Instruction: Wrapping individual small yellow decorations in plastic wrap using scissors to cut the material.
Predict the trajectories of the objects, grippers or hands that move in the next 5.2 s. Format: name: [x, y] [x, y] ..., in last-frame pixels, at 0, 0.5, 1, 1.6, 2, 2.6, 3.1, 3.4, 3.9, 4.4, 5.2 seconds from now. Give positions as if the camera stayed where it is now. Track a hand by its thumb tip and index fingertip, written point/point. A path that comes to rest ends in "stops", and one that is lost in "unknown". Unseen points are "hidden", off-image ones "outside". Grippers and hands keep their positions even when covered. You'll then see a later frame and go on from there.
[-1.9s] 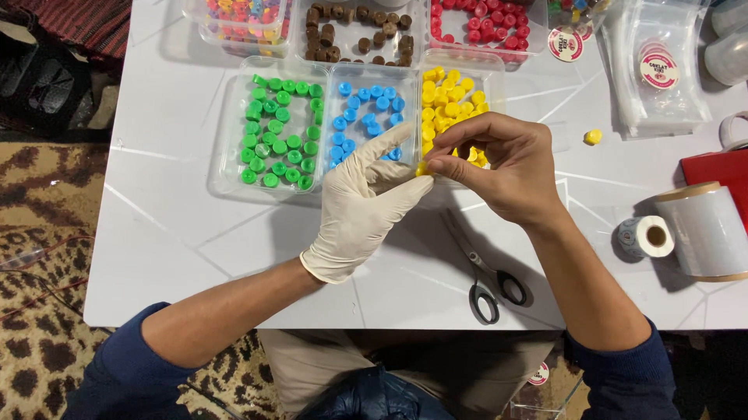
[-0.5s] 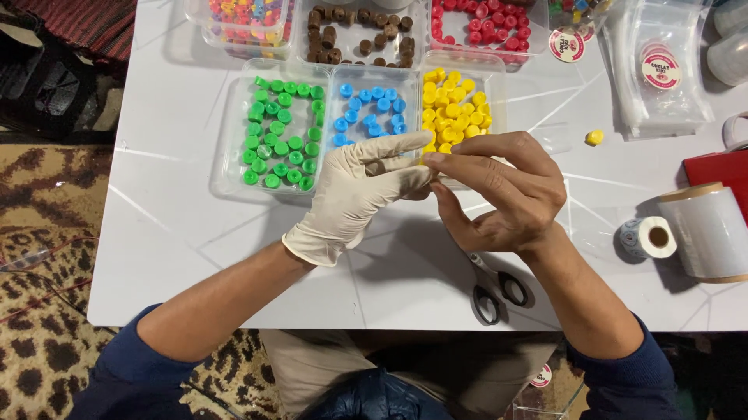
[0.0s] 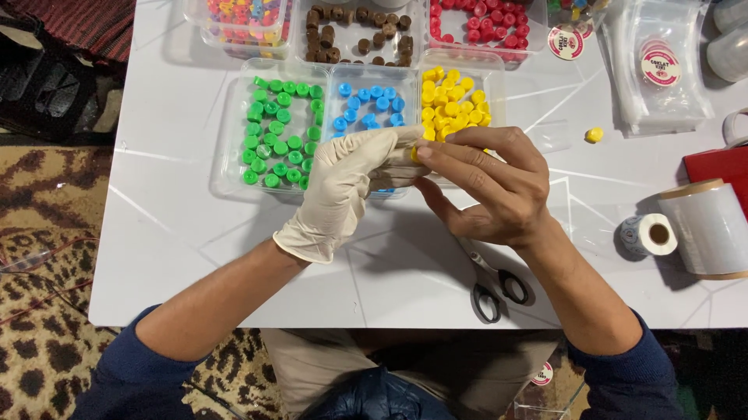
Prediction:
small yellow decoration with clear wrap: [415, 153] [416, 151] [427, 154] [420, 158] [423, 162] [423, 162] [419, 167] [426, 177] [425, 174] [424, 156] [421, 145]
left hand: [389, 137]/[421, 128] [386, 137]/[418, 128] [429, 179]/[430, 131] [423, 165]/[410, 127] [421, 163]/[417, 137] [429, 161]/[417, 125] [429, 167]/[423, 122] [429, 179]/[433, 148] [429, 177]/[438, 151] [417, 161]/[399, 111] [411, 149]/[420, 135]
right hand: [418, 164]/[424, 152] [420, 165]/[427, 163] [433, 163]/[437, 161] [429, 159]/[441, 157] [435, 156]/[446, 155] [435, 153]/[444, 149] [427, 162]/[439, 155] [429, 167]/[439, 159] [430, 172]/[439, 160] [431, 159]/[441, 148] [431, 164]/[424, 166]

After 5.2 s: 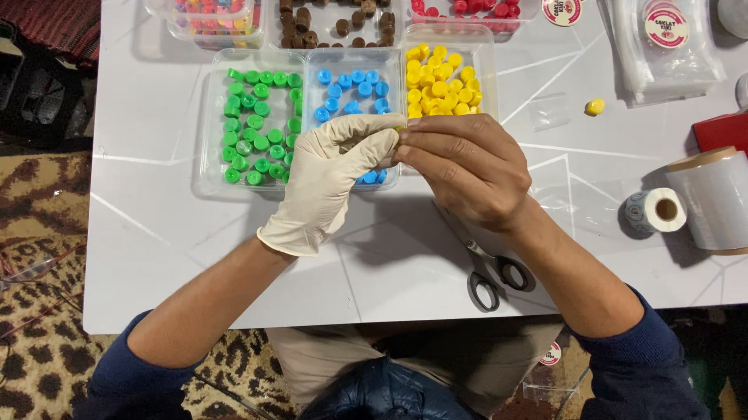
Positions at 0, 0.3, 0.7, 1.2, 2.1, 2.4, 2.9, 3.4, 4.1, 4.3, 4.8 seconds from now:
small yellow decoration with clear wrap: [400, 132] [398, 134] [399, 136] [404, 138] [409, 146] [400, 138] [399, 142] [396, 151] [409, 137] [402, 136] [403, 131]
left hand: [391, 136]/[400, 120] [391, 138]/[398, 123] [394, 143]/[393, 127] [395, 144]/[396, 132] [406, 156]/[404, 130] [398, 144]/[395, 125] [394, 146]/[388, 132] [387, 135]/[399, 135] [406, 153]/[407, 127] [398, 142]/[401, 131] [399, 140]/[402, 128]
right hand: [409, 152]/[403, 155] [409, 150]/[400, 154] [395, 150]/[403, 151] [400, 148]/[414, 146] [414, 155]/[420, 136] [413, 157]/[410, 124] [393, 161]/[403, 139] [394, 154]/[403, 154] [403, 141]/[427, 136] [404, 145]/[409, 130] [411, 138]/[415, 129]

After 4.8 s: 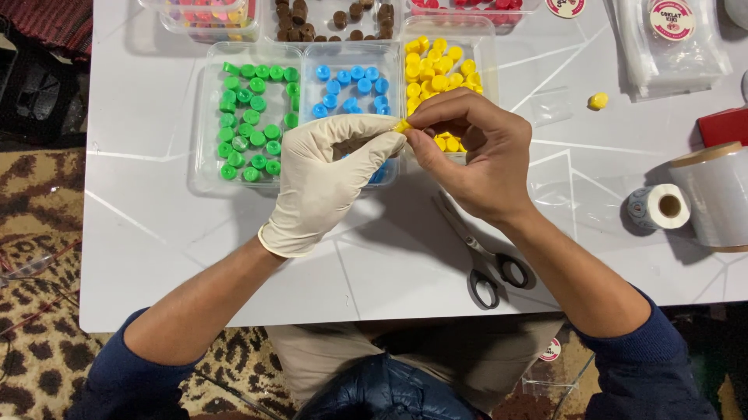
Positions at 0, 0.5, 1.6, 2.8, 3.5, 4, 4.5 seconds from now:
small yellow decoration with clear wrap: [402, 126] [401, 124] [408, 146] [401, 143] [398, 139] [405, 143] [399, 133]
left hand: [398, 135]/[401, 123] [399, 138]/[398, 119] [404, 148]/[406, 143] [397, 145]/[392, 147] [395, 140]/[394, 135] [396, 165]/[401, 145] [389, 153]/[392, 148]
right hand: [410, 134]/[414, 124] [410, 129]/[417, 124] [409, 166]/[402, 120] [410, 125]/[412, 132] [409, 127]/[413, 129] [437, 113]/[407, 124] [407, 136]/[406, 128]

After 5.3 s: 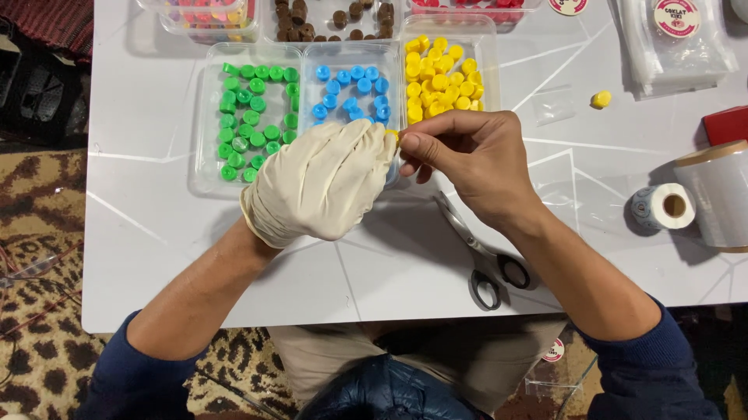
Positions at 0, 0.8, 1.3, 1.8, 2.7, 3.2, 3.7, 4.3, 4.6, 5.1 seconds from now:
small yellow decoration with clear wrap: [393, 134] [397, 139] [403, 124] [419, 109] [396, 130] [399, 130] [397, 133] [400, 132] [400, 133] [398, 142]
left hand: [397, 169]/[384, 155] [386, 170]/[387, 159] [380, 157]/[396, 132] [397, 145]/[391, 114] [388, 137]/[393, 113] [391, 137]/[401, 117] [401, 146]/[404, 114] [402, 146]/[396, 109] [396, 145]/[394, 115] [393, 144]/[394, 125]
right hand: [401, 139]/[402, 143] [407, 148]/[404, 147] [411, 134]/[414, 143] [428, 117]/[434, 121] [409, 133]/[411, 133] [409, 131]/[413, 135] [400, 140]/[421, 102] [403, 137]/[407, 129] [404, 140]/[406, 134] [397, 159]/[401, 126]

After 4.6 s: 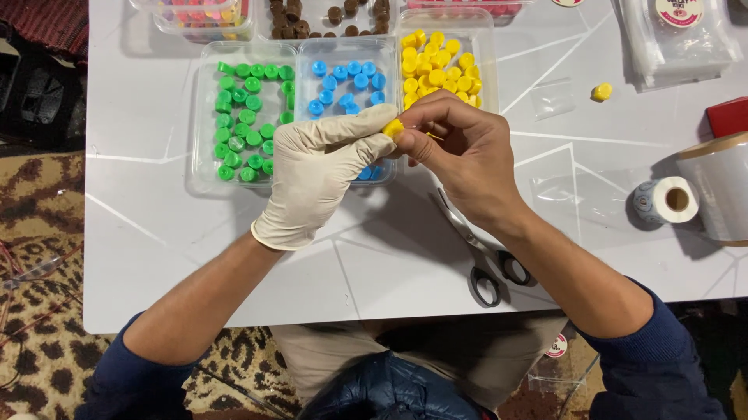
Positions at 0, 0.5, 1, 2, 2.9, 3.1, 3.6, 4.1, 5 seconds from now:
left hand: [390, 142]/[388, 112] [387, 141]/[388, 122] [389, 136]/[386, 121] [397, 132]/[397, 137] [392, 136]/[376, 98] [388, 131]/[380, 103] [391, 137]/[386, 108] [387, 132]/[383, 111] [390, 138]/[381, 114]
right hand: [398, 137]/[400, 130] [391, 156]/[394, 123] [404, 126]/[408, 130] [405, 137]/[397, 147] [405, 131]/[398, 124] [401, 131]/[396, 123] [397, 132]/[410, 129] [399, 133]/[402, 121] [395, 133]/[394, 117]

